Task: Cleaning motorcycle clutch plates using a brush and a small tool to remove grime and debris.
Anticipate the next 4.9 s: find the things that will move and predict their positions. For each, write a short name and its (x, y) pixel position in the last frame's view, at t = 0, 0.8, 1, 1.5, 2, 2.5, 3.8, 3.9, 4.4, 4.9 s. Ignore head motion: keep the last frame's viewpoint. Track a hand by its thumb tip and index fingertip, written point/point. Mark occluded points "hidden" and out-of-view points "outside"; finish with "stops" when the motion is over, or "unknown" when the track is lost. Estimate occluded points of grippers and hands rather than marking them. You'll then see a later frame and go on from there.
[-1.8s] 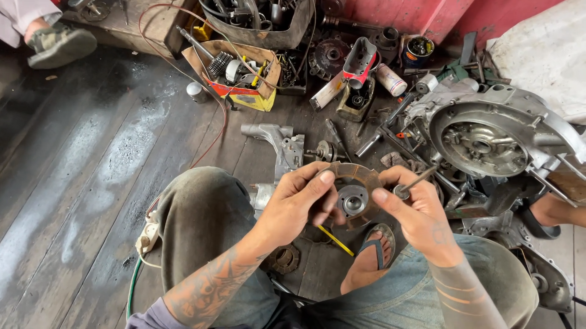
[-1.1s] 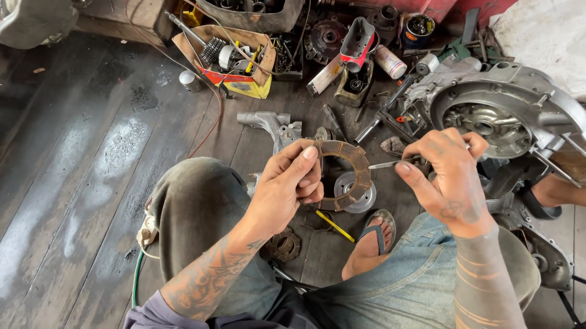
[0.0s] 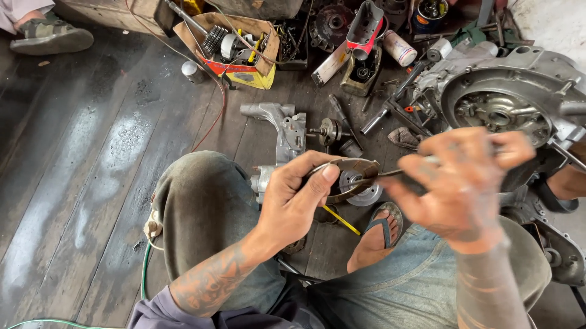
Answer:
ring-shaped clutch friction plate: (342, 180) (345, 180) (344, 179) (343, 180) (345, 180) (345, 175) (321, 173) (318, 175) (314, 177) (342, 164)
thin metal tool with silver handle: (423, 164) (420, 162) (418, 161) (422, 161) (421, 161) (419, 160) (533, 116) (535, 108) (487, 117) (398, 160)
left hand: (332, 173)/(345, 167) (333, 173)/(345, 169) (332, 172)/(345, 168) (329, 171)/(341, 169) (333, 170)/(344, 169) (329, 169)/(341, 166) (276, 157)/(291, 153) (273, 159)/(287, 156) (271, 165)/(286, 163) (317, 149)/(330, 148)
right hand: (371, 174)/(403, 170) (364, 176)/(394, 169) (365, 175)/(394, 167) (377, 177)/(399, 165) (373, 175)/(400, 167) (375, 172)/(400, 162) (532, 117)/(515, 127) (538, 112)/(513, 124) (488, 113)/(469, 120) (356, 153)/(363, 155)

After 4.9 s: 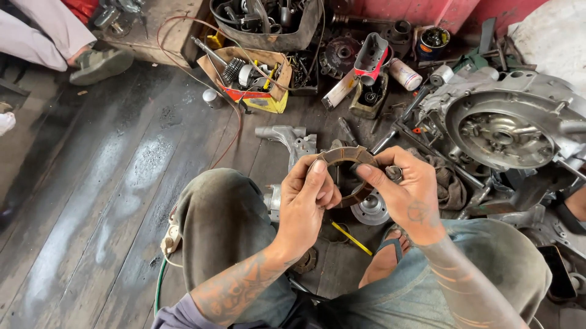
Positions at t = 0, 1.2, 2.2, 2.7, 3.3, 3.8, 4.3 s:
ring-shaped clutch friction plate: (342, 177) (332, 183) (333, 186) (334, 186) (338, 180) (317, 167) (322, 169)
thin metal tool with silver handle: (394, 174) (407, 168) (420, 173) (420, 169) (419, 161) (414, 170) (404, 167)
left hand: (320, 163)/(332, 163) (310, 156)/(315, 163) (316, 163)/(320, 173) (317, 163)/(321, 174) (315, 160)/(327, 161) (277, 150)/(295, 152) (282, 163)/(298, 165)
right hand: (356, 167)/(363, 170) (411, 161)/(400, 160) (393, 180)/(416, 170) (391, 174)/(416, 170) (381, 172)/(405, 158) (386, 176)/(408, 169) (371, 170)/(397, 165)

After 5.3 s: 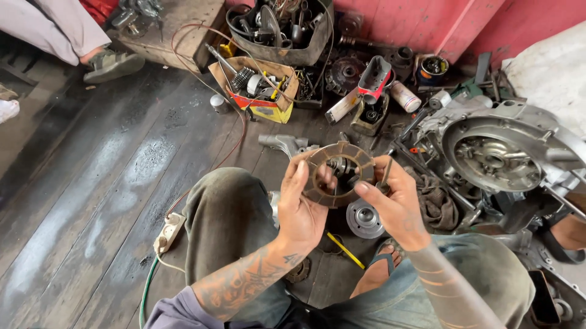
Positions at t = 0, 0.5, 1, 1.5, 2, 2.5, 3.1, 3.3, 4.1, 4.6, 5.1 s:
ring-shaped clutch friction plate: (337, 175) (386, 180) (390, 303) (311, 200) (271, 176) (288, 172) (308, 167) (306, 174) (331, 161) (337, 135) (330, 139)
thin metal tool with silver handle: (383, 186) (447, 198) outside (387, 293) (355, 305) (338, 268) stops
yellow-handled brush: (346, 251) (346, 251) (346, 251) (346, 251) (346, 251) (346, 251) (344, 242) (352, 249) (442, 149) (439, 98) (434, 112)
left hand: (300, 162)/(318, 151) (334, 182)/(377, 164) outside/(383, 281) (284, 194)/(316, 164) (240, 166)/(293, 151) unknown
right hand: (361, 183)/(359, 170) (427, 173)/(412, 175) (445, 271)/(430, 266) (383, 237)/(369, 233) (353, 302)/(351, 296) (334, 284)/(331, 275) (352, 258)/(354, 246) (361, 259)/(360, 258) (443, 153)/(426, 158) (411, 104)/(436, 99) (408, 119)/(432, 113)

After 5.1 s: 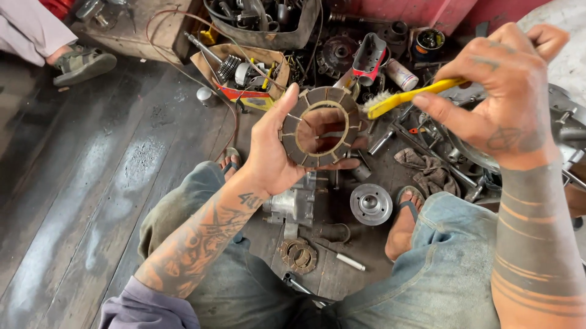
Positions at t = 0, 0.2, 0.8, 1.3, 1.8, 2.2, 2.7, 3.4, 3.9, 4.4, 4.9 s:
ring-shaped clutch friction plate: (320, 127) (323, 133) (334, 137) (333, 141) (331, 142) (315, 138) (326, 146) (338, 164) (345, 189) (338, 193) (338, 194)
yellow-handled brush: (435, 88) (407, 107) (433, 106) (434, 107) (428, 115) (529, 77) (443, 108) (456, 103) (433, 138) (411, 157) (512, 83)
left hand: (290, 89)/(352, 110) (294, 95)/(342, 117) (305, 104)/(353, 122) (299, 106)/(351, 123) (302, 110)/(354, 122) (273, 103)/(341, 119) (286, 110)/(349, 129) (314, 122)/(367, 140) (341, 147)/(375, 180) (341, 150)/(368, 185) (334, 148)/(372, 181)
right hand: (406, 98)/(433, 89) (385, 109)/(411, 102) (394, 123)/(426, 111) (397, 114)/(430, 111) (396, 120)/(427, 116) (530, 83)/(530, 84) (408, 113)/(452, 110) (419, 115)/(462, 106) (388, 151)/(430, 140) (388, 159)/(426, 149) (496, 87)/(514, 82)

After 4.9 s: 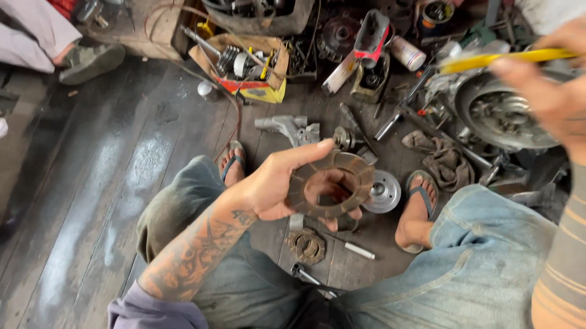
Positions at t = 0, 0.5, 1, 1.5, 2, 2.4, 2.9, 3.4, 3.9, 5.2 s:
ring-shaped clutch friction plate: (331, 185) (325, 143) (323, 137) (315, 140) (324, 147) (334, 159) (334, 162) (334, 160) (337, 161) (334, 154)
yellow-handled brush: (522, 58) (462, 87) (344, 143) (333, 119) (355, 121) (404, 112) (399, 118) (384, 128) (372, 140) (380, 133)
left hand: (324, 138)/(367, 170) (290, 108)/(352, 111) (285, 112)/(327, 115) (274, 105)/(333, 104) (297, 109)/(350, 116) (314, 120)/(364, 127) (317, 124)/(354, 134) (317, 124)/(351, 135) (320, 127)/(343, 144) (315, 123)/(346, 133)
right hand: (503, 63)/(524, 56) (465, 107)/(447, 99) (359, 166)/(346, 123) (353, 154)/(331, 115) (380, 132)/(350, 105) (371, 118)/(369, 112) (358, 130)/(354, 133) (349, 138)/(343, 137) (347, 147)/(342, 149) (351, 140)/(345, 140)

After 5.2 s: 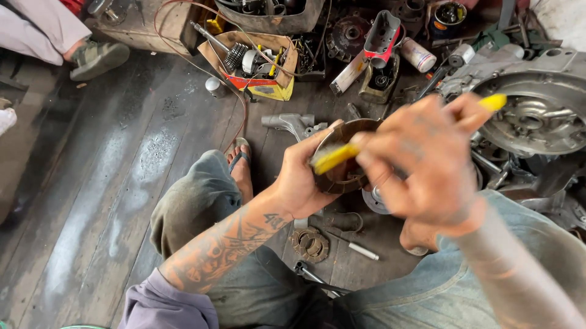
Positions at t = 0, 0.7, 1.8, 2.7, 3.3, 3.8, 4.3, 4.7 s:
ring-shaped clutch friction plate: (350, 156) (352, 164) (346, 160) (346, 159) (313, 125) (300, 117) (306, 137) (352, 137)
yellow-handled brush: (398, 135) (428, 122) (404, 124) (443, 104) (340, 169) (352, 182) (366, 157) (401, 140)
left hand: (331, 125)/(362, 135) (339, 131)/(380, 137) (328, 121)/(368, 133) (327, 116)/(380, 133) (280, 96)/(325, 77) (271, 113)/(292, 67) (298, 175)/(277, 120) (340, 169)/(330, 107)
right hand: (368, 142)/(362, 142) (389, 127)/(383, 129) (371, 137)/(370, 133) (414, 108)/(414, 105) (345, 181)/(343, 170) (365, 187)/(359, 176) (355, 151)/(345, 147) (386, 134)/(377, 133)

